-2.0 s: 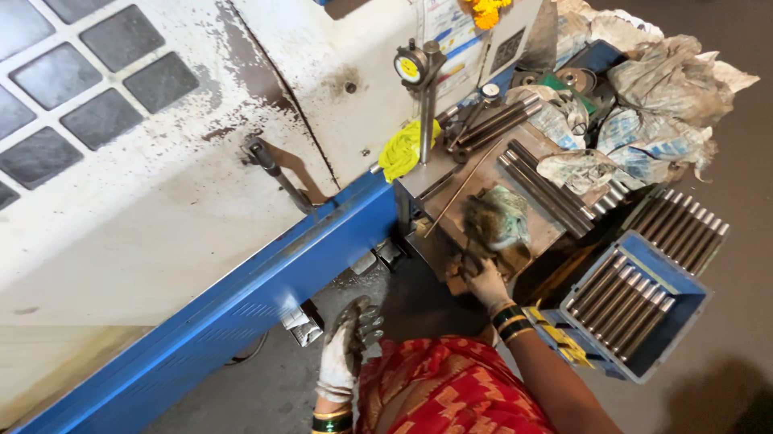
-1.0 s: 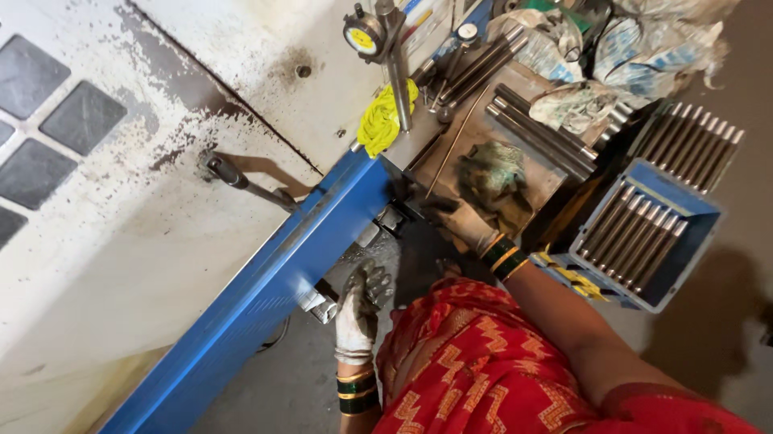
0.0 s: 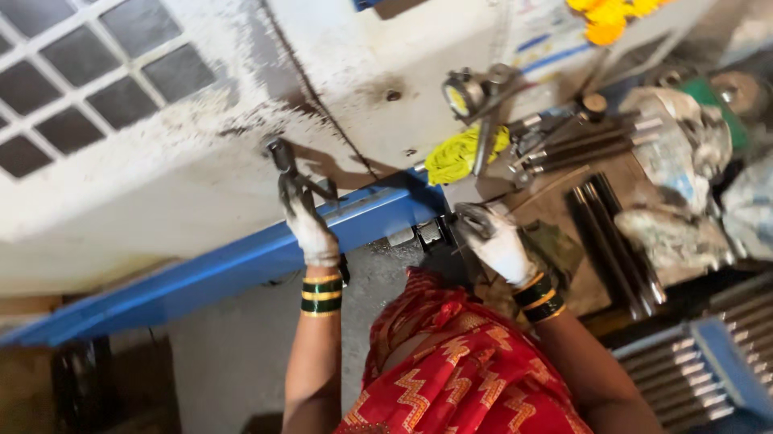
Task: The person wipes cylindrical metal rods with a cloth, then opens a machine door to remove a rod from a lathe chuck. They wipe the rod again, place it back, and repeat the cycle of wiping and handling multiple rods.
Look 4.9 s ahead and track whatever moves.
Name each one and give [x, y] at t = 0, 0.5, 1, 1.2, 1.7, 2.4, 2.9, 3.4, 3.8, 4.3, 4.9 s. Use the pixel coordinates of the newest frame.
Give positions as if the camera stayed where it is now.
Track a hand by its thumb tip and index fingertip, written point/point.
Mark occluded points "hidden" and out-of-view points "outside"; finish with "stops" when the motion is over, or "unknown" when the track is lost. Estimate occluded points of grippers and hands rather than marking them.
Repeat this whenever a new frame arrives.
white sliding machine door with grid window: [139, 139] [126, 137] [120, 125] [121, 125] [119, 128] [119, 131] [120, 131] [119, 131] [121, 127] stops
left hand: [293, 194]/[285, 172] [315, 157]/[276, 143] [299, 145]/[277, 141] [291, 147]/[288, 149] [289, 148]/[302, 150] [292, 152]/[290, 148] [303, 146]/[298, 143] [301, 149]/[268, 138] [290, 147]/[290, 147] [313, 157]/[277, 141] [298, 147]/[298, 151]
right hand: [460, 227]/[459, 206] [376, 115]/[374, 95] [376, 115]/[373, 104] [377, 117]/[375, 104] stops

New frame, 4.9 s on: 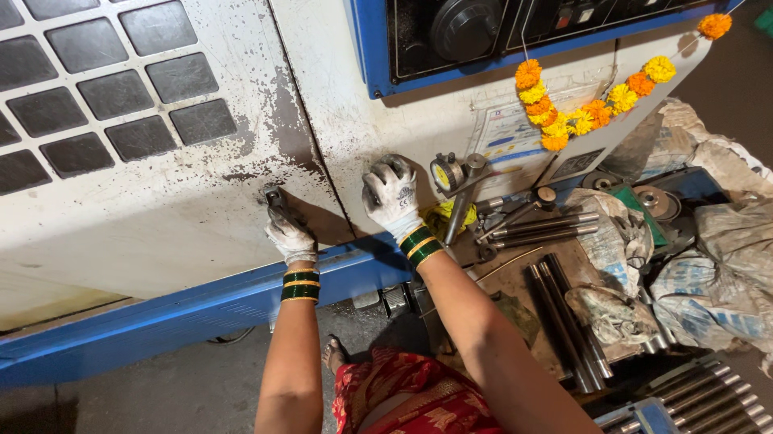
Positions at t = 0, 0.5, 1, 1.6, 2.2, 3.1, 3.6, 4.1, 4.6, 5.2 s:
left hand: [286, 203]/[285, 206] [299, 211]/[266, 195] [271, 203]/[290, 206] [275, 203]/[287, 200] [282, 202]/[273, 202] [291, 206]/[280, 202] [268, 203]/[293, 206] [278, 204]/[281, 202] [278, 203]/[288, 206] [282, 204]/[288, 206]

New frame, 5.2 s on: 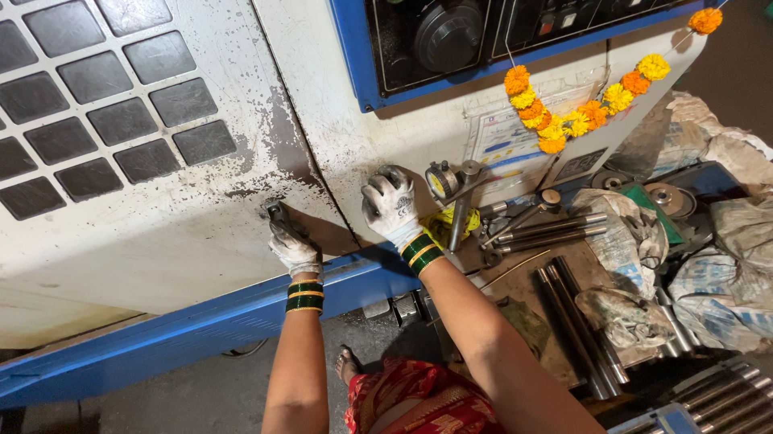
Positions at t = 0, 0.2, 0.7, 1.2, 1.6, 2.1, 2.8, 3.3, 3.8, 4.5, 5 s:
white sliding machine door with grid window: [130, 186] [130, 186] [132, 183] [130, 184] [129, 184] [128, 186] [128, 183] [132, 184] [132, 186] [158, 183] [174, 179]
left hand: [285, 216]/[291, 218] [282, 215]/[294, 219] [274, 214]/[296, 215] [279, 214]/[284, 215] [278, 216]/[291, 219] [276, 217]/[298, 221] [285, 218]/[284, 215] [291, 215]/[275, 213] [278, 218]/[299, 221] [302, 216]/[315, 220] [313, 219]/[324, 227]
right hand: [367, 201]/[365, 189] [367, 201]/[365, 189] [368, 201]/[366, 187] [366, 202]/[364, 188] [365, 203]/[364, 190] [365, 203]/[363, 190] [368, 201]/[365, 191] [367, 199]/[366, 191] [367, 198]/[366, 189] [370, 195]/[369, 186] [386, 181]/[388, 180]

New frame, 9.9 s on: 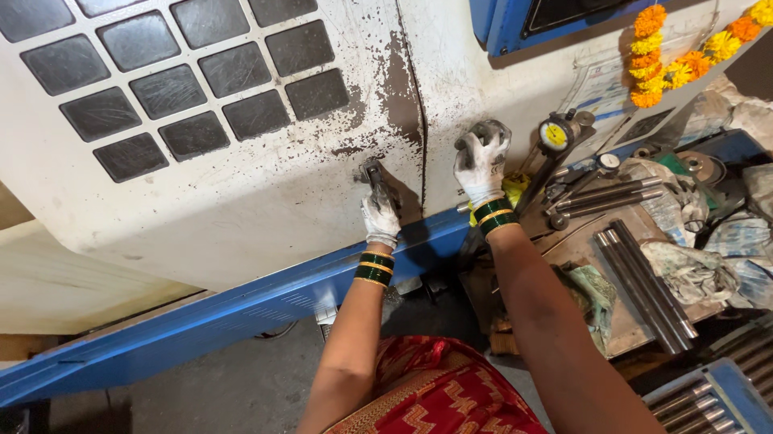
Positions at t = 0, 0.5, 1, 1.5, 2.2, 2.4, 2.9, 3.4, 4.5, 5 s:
left hand: [384, 184]/[397, 196] [381, 184]/[393, 196] [387, 187]/[380, 179] [383, 182]/[395, 193] [384, 183]/[391, 193] [386, 183]/[382, 186] [383, 182]/[395, 194] [385, 184]/[400, 200] [385, 179]/[389, 187] [389, 179]/[385, 182]

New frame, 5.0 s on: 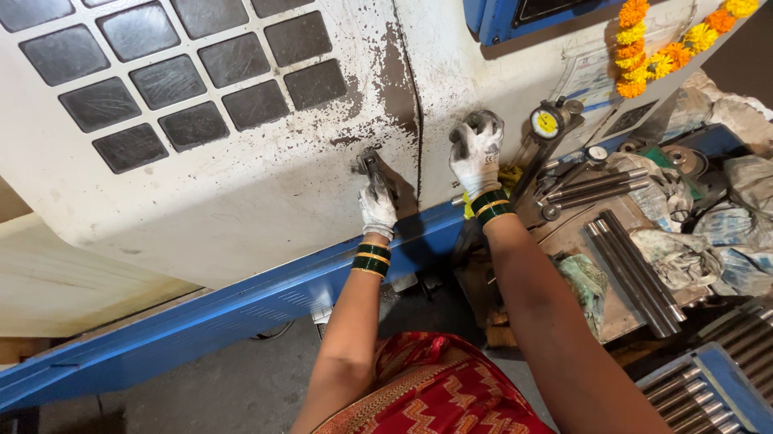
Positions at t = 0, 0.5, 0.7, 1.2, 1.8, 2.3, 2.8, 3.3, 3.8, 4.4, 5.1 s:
white sliding machine door with grid window: [234, 133] [234, 134] [232, 136] [230, 141] [217, 151] [206, 151] [204, 148] stops
left hand: [384, 172]/[380, 175] [382, 173]/[384, 178] [378, 174]/[392, 189] [375, 182]/[389, 195] [367, 187]/[380, 198] [365, 188]/[363, 180] [360, 181]/[356, 174] [368, 190]/[352, 172] [364, 189]/[353, 176] [358, 182]/[358, 177] [359, 182]/[356, 178]
right hand: [457, 141]/[456, 125] [458, 139]/[460, 121] [463, 135]/[462, 123] [465, 135]/[466, 133] [457, 147]/[458, 141] [449, 154]/[449, 145] [446, 148]/[444, 142] [446, 152]/[444, 146] [449, 149]/[448, 142] stops

